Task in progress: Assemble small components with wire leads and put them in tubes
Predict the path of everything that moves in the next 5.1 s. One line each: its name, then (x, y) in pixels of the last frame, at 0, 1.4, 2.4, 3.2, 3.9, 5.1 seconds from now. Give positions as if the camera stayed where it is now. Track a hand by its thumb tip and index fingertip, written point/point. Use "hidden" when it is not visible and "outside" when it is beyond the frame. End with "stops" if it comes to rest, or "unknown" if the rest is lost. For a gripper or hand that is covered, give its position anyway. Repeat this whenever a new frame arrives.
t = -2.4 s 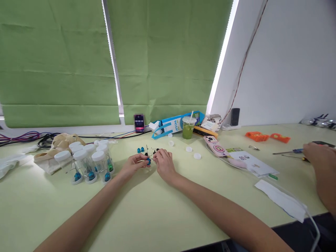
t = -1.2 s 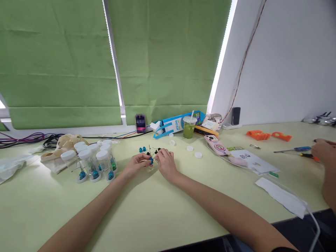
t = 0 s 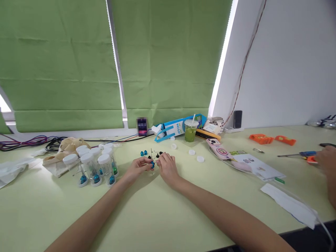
right hand: (158, 160)/(158, 163) (158, 160)/(157, 162) (158, 161)/(158, 163) (157, 161)/(157, 165) (159, 163)/(155, 167) (155, 166)/(152, 168)

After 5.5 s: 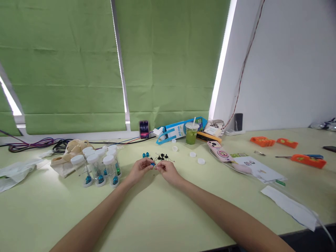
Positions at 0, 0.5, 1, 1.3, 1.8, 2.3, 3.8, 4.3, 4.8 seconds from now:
blue component with wire leads: (153, 165) (148, 160) (144, 160) (144, 159) (145, 159) (146, 159) (153, 163) stops
small black component: (166, 156) (166, 156) (166, 156) (166, 156) (166, 157) (166, 157) (157, 164) stops
left hand: (155, 166)/(155, 164) (148, 158)/(149, 157) (144, 156)/(144, 157) (144, 156)/(143, 156) (144, 156)/(143, 156) (145, 156)/(146, 157) (151, 162)/(152, 161) stops
right hand: (157, 167)/(155, 169) (159, 168)/(159, 171) (158, 170)/(161, 173) (168, 159)/(165, 161) (166, 160)/(163, 156) (167, 159)/(164, 157) (157, 166)/(155, 165) stops

